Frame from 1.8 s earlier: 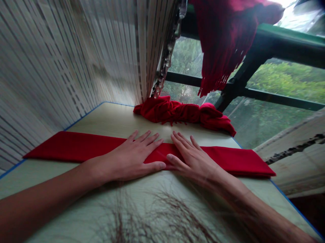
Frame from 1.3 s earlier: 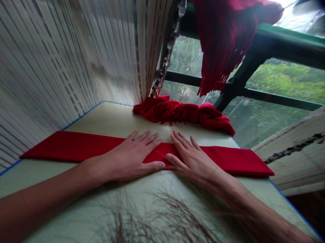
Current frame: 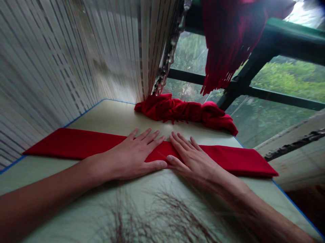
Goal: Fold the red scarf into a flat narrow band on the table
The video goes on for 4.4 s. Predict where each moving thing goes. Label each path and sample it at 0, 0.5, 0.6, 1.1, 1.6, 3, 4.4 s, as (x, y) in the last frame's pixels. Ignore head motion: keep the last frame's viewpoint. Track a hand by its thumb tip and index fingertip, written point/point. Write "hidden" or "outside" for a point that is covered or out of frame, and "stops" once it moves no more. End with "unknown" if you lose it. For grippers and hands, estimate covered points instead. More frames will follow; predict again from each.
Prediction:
right hand: (167, 158)/(169, 137) (169, 157)/(171, 138) (170, 156)/(173, 137) (168, 155)/(171, 135) (171, 153)/(173, 136) (170, 151)/(177, 134) (170, 154)/(173, 136)

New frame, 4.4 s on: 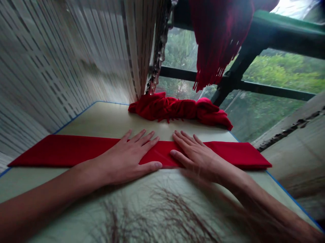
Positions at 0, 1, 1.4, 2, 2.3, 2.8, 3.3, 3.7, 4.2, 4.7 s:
right hand: (166, 154)/(168, 135) (161, 154)/(164, 135) (168, 156)/(168, 134) (170, 153)/(169, 134) (173, 152)/(171, 133) (169, 157)/(167, 136) (170, 154)/(171, 135) (170, 154)/(169, 132) (169, 154)/(169, 133) (168, 156)/(168, 135)

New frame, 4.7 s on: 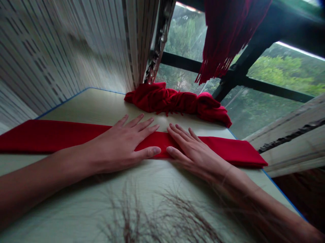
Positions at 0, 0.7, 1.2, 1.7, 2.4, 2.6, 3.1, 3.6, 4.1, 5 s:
right hand: (165, 150)/(165, 129) (176, 141)/(176, 127) (174, 141)/(174, 126) (174, 142)/(173, 126) (172, 142)/(174, 124) stops

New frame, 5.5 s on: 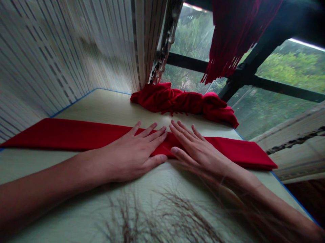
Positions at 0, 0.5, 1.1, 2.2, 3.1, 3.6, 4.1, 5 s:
left hand: (170, 157)/(169, 132) (166, 150)/(162, 127) (170, 155)/(166, 128) (166, 154)/(162, 131) (162, 151)/(161, 130) stops
right hand: (169, 152)/(166, 128) (169, 151)/(166, 128) (169, 150)/(168, 127) (173, 153)/(172, 130) stops

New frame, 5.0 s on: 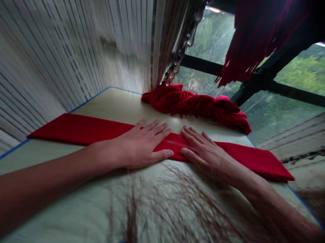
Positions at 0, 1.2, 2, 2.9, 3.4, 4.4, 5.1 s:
folded red scarf band: (173, 144) (175, 145) (175, 145) (175, 145) (176, 145) (176, 145) (177, 150)
left hand: (174, 154)/(172, 132) (176, 154)/(171, 130) (176, 157)/(170, 130) (176, 153)/(173, 131) (181, 157)/(179, 132) (178, 156)/(176, 131) (182, 161)/(187, 141)

